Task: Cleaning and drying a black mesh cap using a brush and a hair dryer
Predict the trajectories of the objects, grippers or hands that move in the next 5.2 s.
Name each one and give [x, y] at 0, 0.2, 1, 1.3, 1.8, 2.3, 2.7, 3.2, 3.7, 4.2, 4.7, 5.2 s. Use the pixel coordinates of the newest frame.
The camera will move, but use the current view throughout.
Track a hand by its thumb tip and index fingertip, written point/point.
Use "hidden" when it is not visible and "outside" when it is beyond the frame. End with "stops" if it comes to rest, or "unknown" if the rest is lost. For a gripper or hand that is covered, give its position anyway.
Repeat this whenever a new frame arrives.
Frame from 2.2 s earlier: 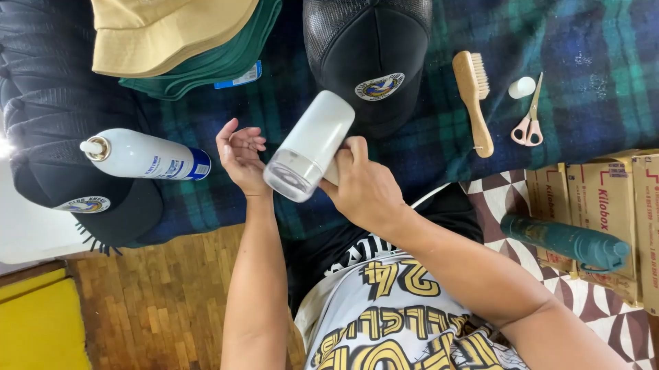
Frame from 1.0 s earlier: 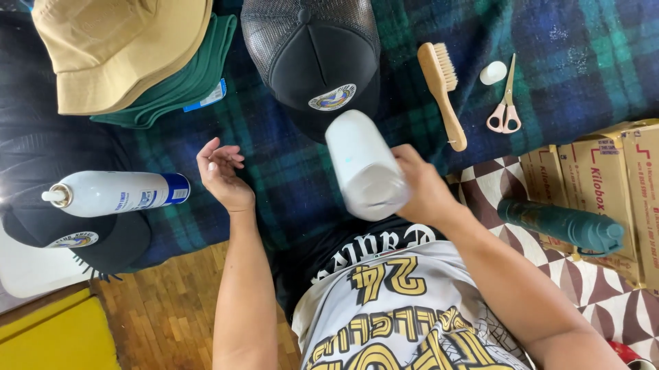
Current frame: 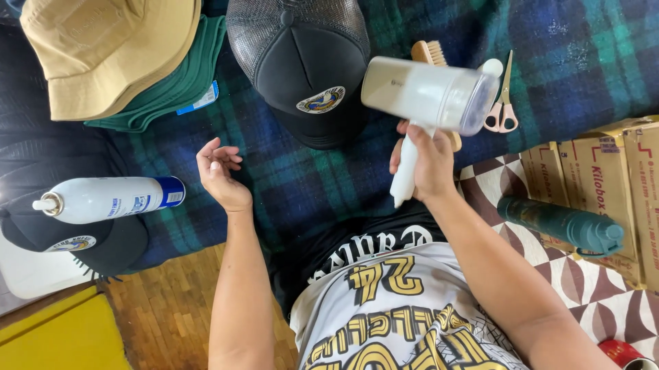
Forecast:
white handheld steamer dryer: [427, 106] [391, 158] [334, 179] [412, 126] [398, 145] [401, 147] [295, 178] [450, 123] [550, 64] [586, 23] [578, 37] [578, 37]
left hand: [214, 161]/[219, 140] [214, 161]/[218, 141] [200, 167]/[207, 144] [208, 164]/[214, 143] [213, 163]/[217, 142] [212, 163]/[216, 143] [204, 167]/[210, 143] [211, 161]/[218, 141] [216, 158]/[222, 142] [227, 160]/[229, 141] [282, 143]/[272, 127] [301, 131]/[296, 118]
right hand: [412, 126]/[400, 130] [375, 185]/[375, 198] [353, 206]/[363, 191] [395, 154]/[398, 167] [382, 172]/[383, 184] [386, 178]/[385, 188] [313, 201]/[323, 188] [445, 152]/[427, 153] [570, 89]/[524, 98] [628, 18]/[551, 51] [426, 117]/[427, 94] [356, 117]/[353, 96]

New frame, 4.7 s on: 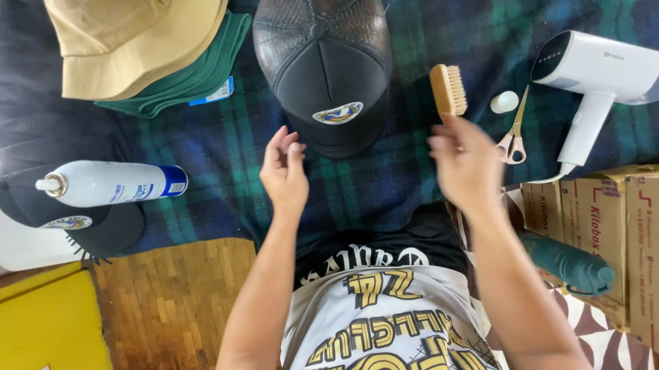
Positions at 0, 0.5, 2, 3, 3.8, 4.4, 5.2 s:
left hand: [293, 147]/[285, 129] [313, 137]/[310, 124] [370, 133]/[299, 125] [239, 39]/outside outside [239, 44]/[267, 11] [282, 105]/[258, 71]
right hand: [440, 139]/[444, 117] [370, 130]/[369, 108] [387, 161]/[395, 118] [374, 30]/outside outside outside [362, 81]/[390, 19]

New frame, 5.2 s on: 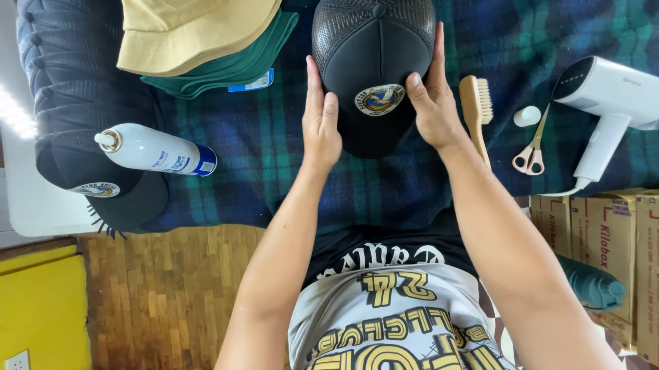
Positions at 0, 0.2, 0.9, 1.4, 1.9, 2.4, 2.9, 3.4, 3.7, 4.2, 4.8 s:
black mesh cap with eagle patch: [373, 65] [373, 63] [387, 30] [401, 35] [405, 39] [509, 35] [460, 43] [435, 64] [427, 66] [431, 66] [381, 131]
left hand: [329, 94]/[310, 62] [318, 113]/[304, 95] [331, 104]/[333, 74] [333, 108]/[342, 81] [352, 122]/[352, 86] [396, 174]/[441, 124] [403, 137]/[384, 111] [382, 159]/[366, 136] [366, 146]/[348, 140] [353, 142]/[341, 133] [313, 82]/[323, 72]
right hand: [412, 76]/[440, 26] [430, 90]/[440, 72] [445, 107]/[434, 89] [450, 120]/[441, 101] [453, 125]/[445, 101] [429, 145]/[427, 108] [473, 166]/[411, 135] [461, 187]/[407, 144] [466, 182]/[408, 131] [419, 179]/[381, 129] [421, 213]/[388, 203]

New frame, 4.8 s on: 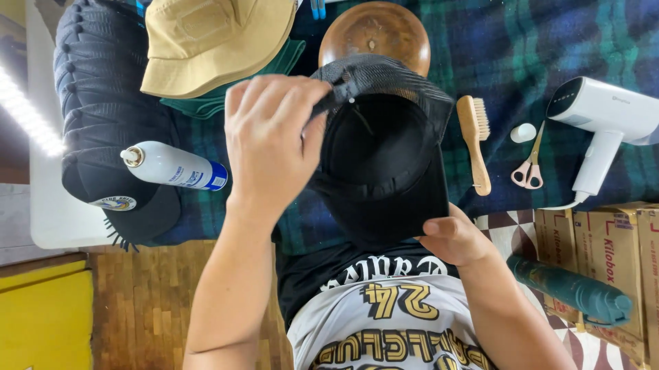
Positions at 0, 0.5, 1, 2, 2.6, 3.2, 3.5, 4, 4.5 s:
black mesh cap with eagle patch: [379, 146] [387, 152] [396, 152] [410, 155] [400, 165] [400, 170] [382, 158] [394, 146] [505, 25]
left hand: [316, 103]/[325, 94] [309, 73]/[295, 72] [337, 76]/[320, 79] [405, 232]/[387, 135] [334, 171]/[361, 155] [341, 163]/[356, 153] [318, 160]/[341, 145] [315, 162]/[350, 148] [347, 161]/[347, 160]
right hand: [419, 222]/[388, 214] [428, 213]/[417, 179] [427, 214]/[416, 184] [424, 213]/[429, 175] [480, 138]/[453, 120] [482, 128]/[466, 112] [434, 171]/[427, 152] [432, 216]/[450, 169] [531, 79]/[543, 68]

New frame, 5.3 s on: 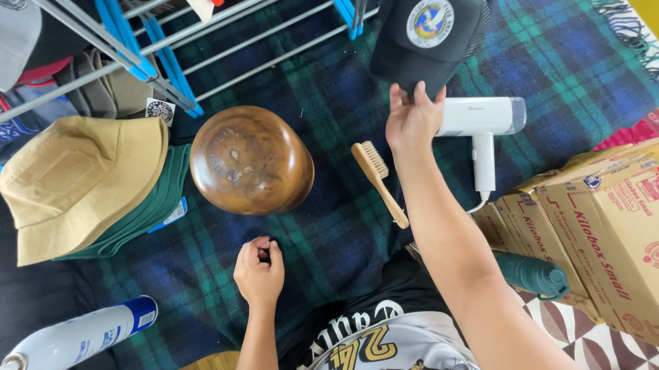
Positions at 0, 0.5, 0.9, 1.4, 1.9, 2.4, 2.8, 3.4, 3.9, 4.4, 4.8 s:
black mesh cap with eagle patch: [427, 33] [436, 17] [435, 43] stops
black mesh cap with eagle patch: outside outside outside outside outside [47, 358] [42, 353] [103, 245] [276, 232] [296, 255] [315, 241]
left hand: [269, 244]/[268, 242] [269, 242]/[267, 239] [270, 242]/[266, 241] [271, 240]/[270, 241] [235, 277]/[236, 275] outside outside [135, 350]/[75, 350] [261, 303]/[243, 279] [297, 297]/[283, 274] [214, 281]/[208, 270]
right hand: [419, 84]/[443, 84] [403, 61]/[430, 73] [394, 63]/[425, 75] [362, 127]/[376, 112] [327, 230]/[323, 221] [326, 230]/[324, 225] [326, 228]/[325, 224] [318, 251]/[312, 232] [330, 276]/[338, 224] [353, 300]/[335, 283] [373, 265]/[365, 255]

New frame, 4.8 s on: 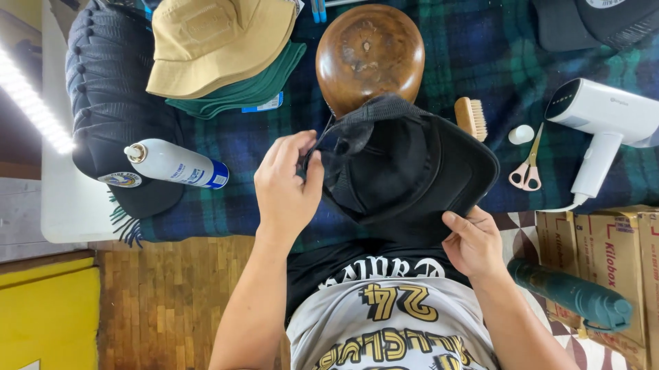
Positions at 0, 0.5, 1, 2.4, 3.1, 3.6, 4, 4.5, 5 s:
black mesh cap with eagle patch: [402, 164] [385, 162] [392, 153] [379, 158] [381, 159] [390, 155] [397, 156] [404, 153] [403, 152]
left hand: [316, 150]/[316, 137] [391, 207]/[381, 166] [389, 207]/[380, 205] [371, 189]/[368, 181] [373, 197]/[361, 165] [388, 185]/[372, 190] [398, 193]/[377, 198] [388, 186]/[380, 191] [394, 187]/[378, 195]
right hand: [444, 211]/[441, 198] [427, 180]/[405, 177] [422, 152]/[411, 167] [407, 167]/[396, 173] [384, 185]/[390, 172] [396, 175]/[397, 170] [399, 179]/[398, 179] [393, 186]/[398, 188] [398, 190]/[396, 188]

